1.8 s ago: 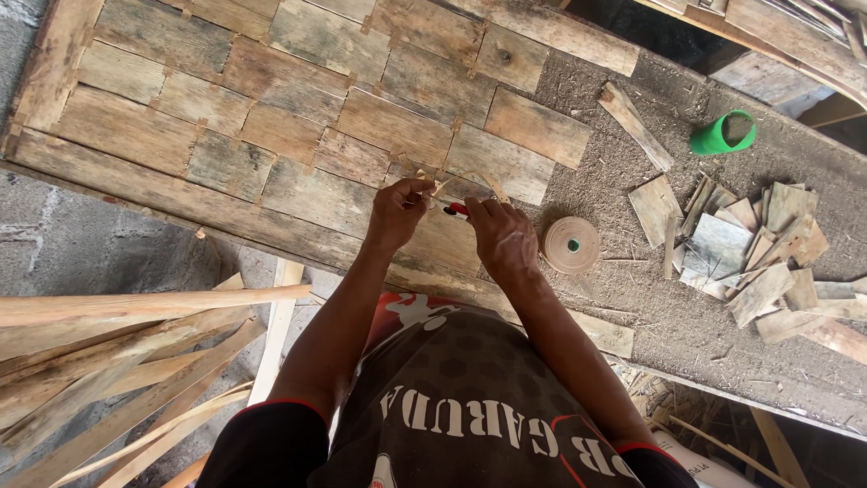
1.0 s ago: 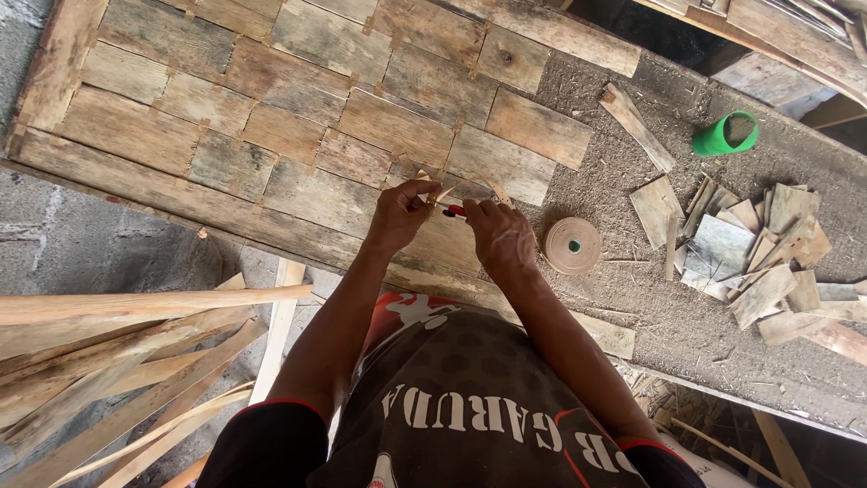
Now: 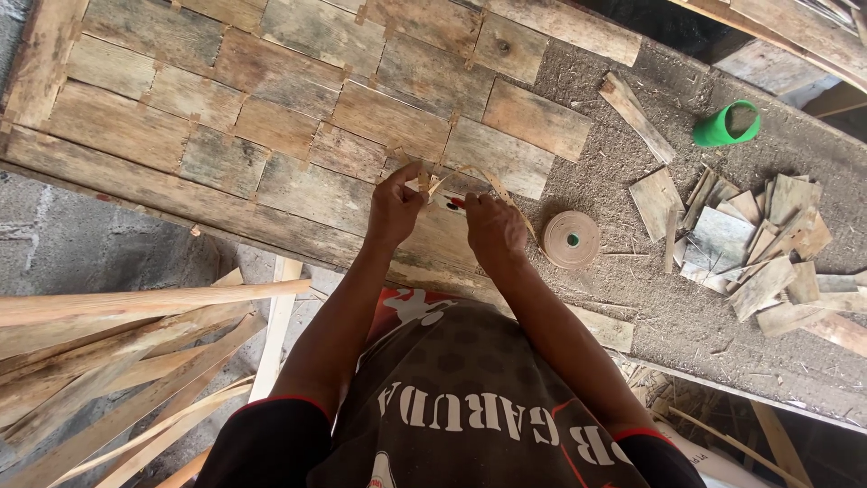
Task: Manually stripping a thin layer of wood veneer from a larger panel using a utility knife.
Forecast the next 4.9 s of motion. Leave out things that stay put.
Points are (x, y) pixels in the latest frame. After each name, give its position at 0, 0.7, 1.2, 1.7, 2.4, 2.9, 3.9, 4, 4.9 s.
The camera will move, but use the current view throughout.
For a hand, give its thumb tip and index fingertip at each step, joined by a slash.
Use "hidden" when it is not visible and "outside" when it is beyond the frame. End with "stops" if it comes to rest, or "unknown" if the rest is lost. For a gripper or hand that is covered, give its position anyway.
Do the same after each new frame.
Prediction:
left hand: (426, 193)/(421, 164) (420, 188)/(406, 160) (426, 186)/(423, 172) (430, 195)/(429, 170) (429, 200)/(435, 174) (434, 199)/(440, 182) (420, 187)/(414, 181) (420, 187)/(419, 179) (426, 197)/(430, 174)
right hand: (480, 216)/(473, 206) (482, 214)/(484, 200) (480, 205)/(484, 192) (471, 207)/(470, 195) (469, 209)/(468, 195) (471, 216)/(467, 200) (482, 210)/(484, 195) (477, 210)/(480, 195) (469, 210)/(469, 197)

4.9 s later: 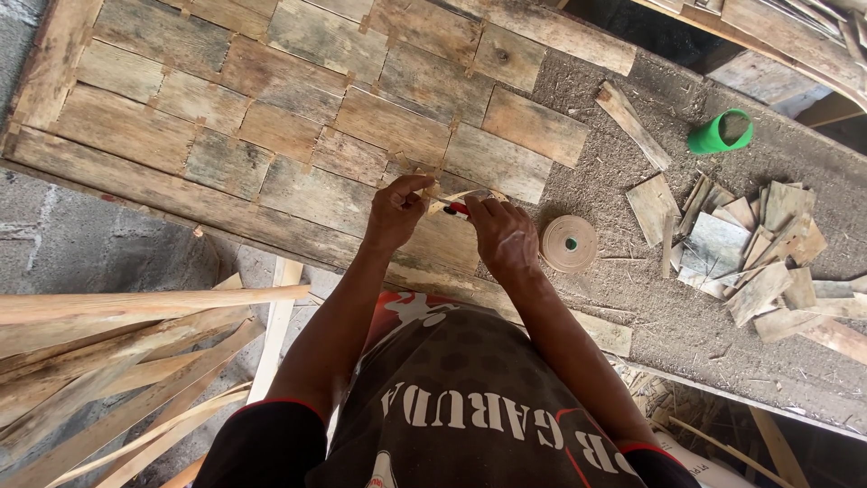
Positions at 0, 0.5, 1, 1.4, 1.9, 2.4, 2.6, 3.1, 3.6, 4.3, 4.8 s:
strip of brown paper tape: (458, 194) (460, 198) (461, 198) (455, 195) (451, 197) (443, 196) (443, 199) (439, 206) (435, 205) (435, 216) (434, 217)
left hand: (427, 201)/(431, 178) (432, 206)/(437, 182) (433, 206)/(439, 185) (433, 201)/(424, 173) (426, 198)/(402, 181) (425, 191)/(421, 178) (422, 186)/(415, 169) (418, 190)/(411, 169) (422, 194)/(423, 184) (430, 204)/(433, 178) (431, 206)/(435, 181)
right hand: (469, 213)/(470, 201) (470, 214)/(469, 201) (469, 221)/(468, 210) (487, 225)/(484, 212) (484, 221)/(484, 209) (480, 209)/(483, 193) (479, 207)/(483, 190) (470, 209)/(473, 191) (466, 215)/(468, 196) (465, 216)/(466, 201) (467, 218)/(465, 204)

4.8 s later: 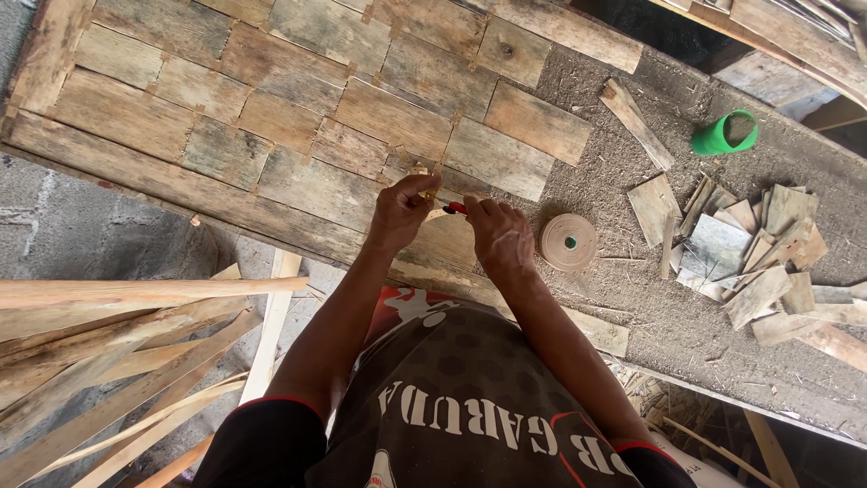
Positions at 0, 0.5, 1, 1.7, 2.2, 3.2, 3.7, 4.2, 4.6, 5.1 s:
red utility knife: (458, 207) (467, 207) (474, 205) (468, 200) (461, 206) (459, 209) (458, 209) (471, 211) (477, 207) (474, 199)
strip of brown paper tape: (436, 213) (444, 207) (445, 206) (449, 216) (450, 221) (450, 241) (449, 237) (449, 240) (452, 240) (441, 215)
left hand: (433, 201)/(438, 177) (436, 195)/(424, 163) (431, 192)/(408, 169) (431, 192)/(425, 170) (434, 199)/(434, 178) (437, 205)/(441, 183) (438, 204)/(442, 183) (433, 194)/(419, 169) (427, 190)/(424, 184) (427, 189)/(421, 169)
right hand: (470, 214)/(468, 201) (487, 223)/(482, 206) (486, 218)/(487, 204) (477, 208)/(481, 191) (471, 212)/(474, 196) (476, 212)/(470, 200) (477, 222)/(470, 204) (489, 225)/(487, 215) (494, 219)/(491, 205) (484, 205)/(486, 191)

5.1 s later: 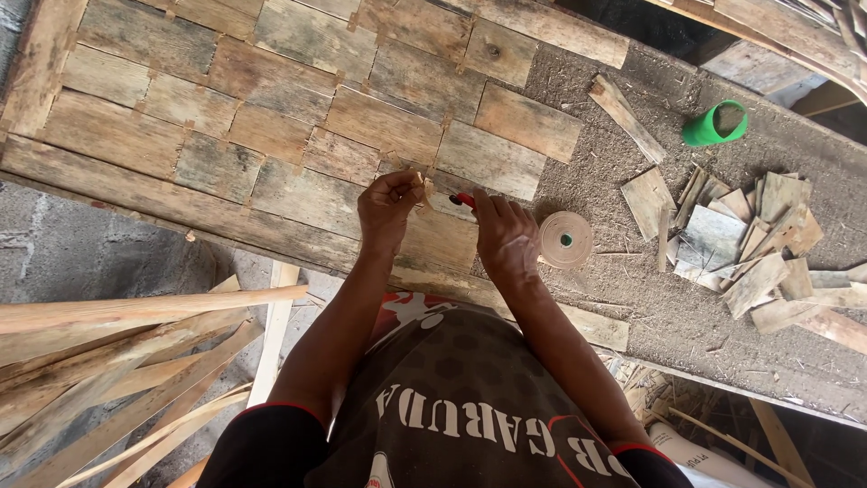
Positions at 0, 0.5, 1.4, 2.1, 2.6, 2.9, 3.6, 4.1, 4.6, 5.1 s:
red utility knife: (465, 199) (460, 213) (665, 232) (610, 246) (566, 230) (566, 231) (588, 222) (453, 214) (445, 211) (443, 211)
roll of brown paper tape: (565, 240) (565, 240) (563, 236) (585, 234) (546, 235) (549, 238) (598, 259) (600, 268) stops
strip of brown paper tape: (433, 217) (448, 191) (546, 214) (536, 165) (322, 129) (411, 156) (465, 174) (469, 176) (449, 237) (449, 235)
left hand: (419, 191)/(412, 172) (433, 177)/(430, 161) (540, 203)/(538, 191) (470, 98)/(459, 95) (84, 104)/(34, 81) (274, 127)/(236, 102) (413, 196)/(414, 184) (422, 209)/(422, 185) stops
right hand: (475, 205)/(477, 191) (460, 212)/(468, 194) (652, 240)/(700, 227) (585, 259)/(592, 241) (528, 265)/(553, 233) (532, 257)/(554, 240) (584, 236)/(574, 237) (483, 214)/(458, 207) (471, 213)/(449, 202) (468, 218)/(446, 201)

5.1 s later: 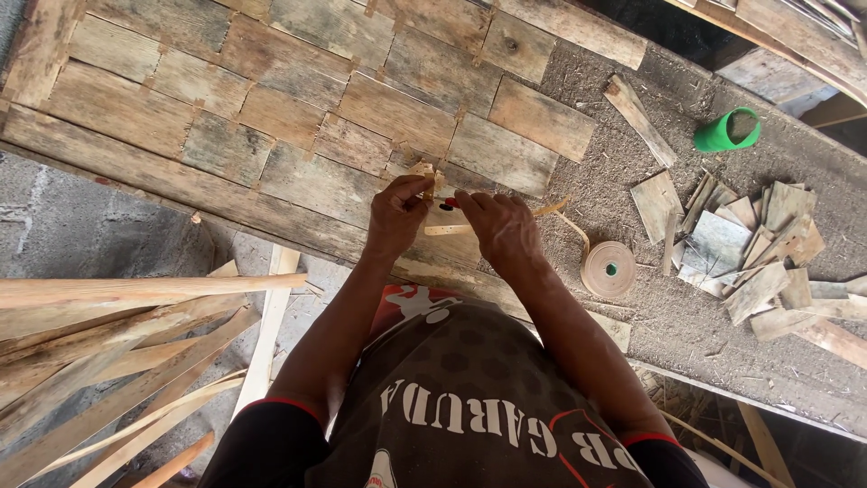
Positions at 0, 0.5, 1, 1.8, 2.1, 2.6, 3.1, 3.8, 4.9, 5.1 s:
red utility knife: (454, 203) (461, 202) (476, 197) (459, 205) (457, 206) (457, 205) (456, 206) (453, 207) (476, 196) (474, 193)
right hand: (479, 212)/(457, 194) (483, 222)/(472, 201) (497, 213)/(487, 195) (490, 213)/(465, 195) (487, 213)/(465, 196) (485, 213)/(463, 197) (484, 214)/(462, 198) (477, 218)/(462, 199) (496, 211)/(489, 193) (497, 204)/(486, 187)

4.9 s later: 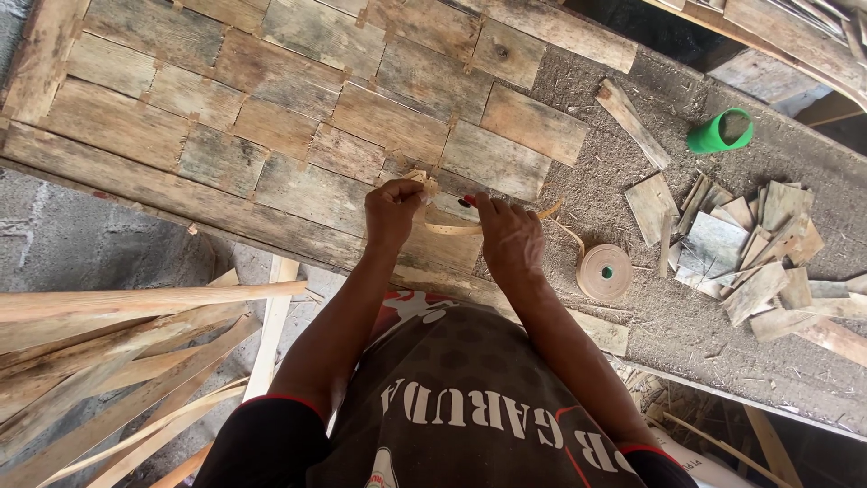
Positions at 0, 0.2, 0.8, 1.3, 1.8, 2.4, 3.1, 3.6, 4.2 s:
red utility knife: (470, 201) (468, 198) (456, 196) (453, 200) (449, 206) (444, 212) (442, 210) (456, 214) (466, 204)
strip of brown paper tape: (455, 229) (457, 231) (450, 216) (448, 233) (447, 229) (441, 236) (438, 233) (442, 236) (449, 236)
left hand: (424, 192)/(422, 184) (419, 192)/(416, 181) (383, 171)/(372, 160) (406, 206)/(405, 190) (406, 194)/(403, 174) (416, 207)/(419, 185) (420, 206)/(424, 186) (426, 203)/(417, 174) (417, 192)/(412, 176)
right hand: (490, 215)/(482, 197) (490, 209)/(479, 191) (477, 202)/(468, 183) (467, 209)/(461, 188) (468, 212)/(457, 195) (471, 214)/(450, 204) (470, 220)/(453, 201) (478, 229)/(467, 208) (493, 226)/(478, 198)

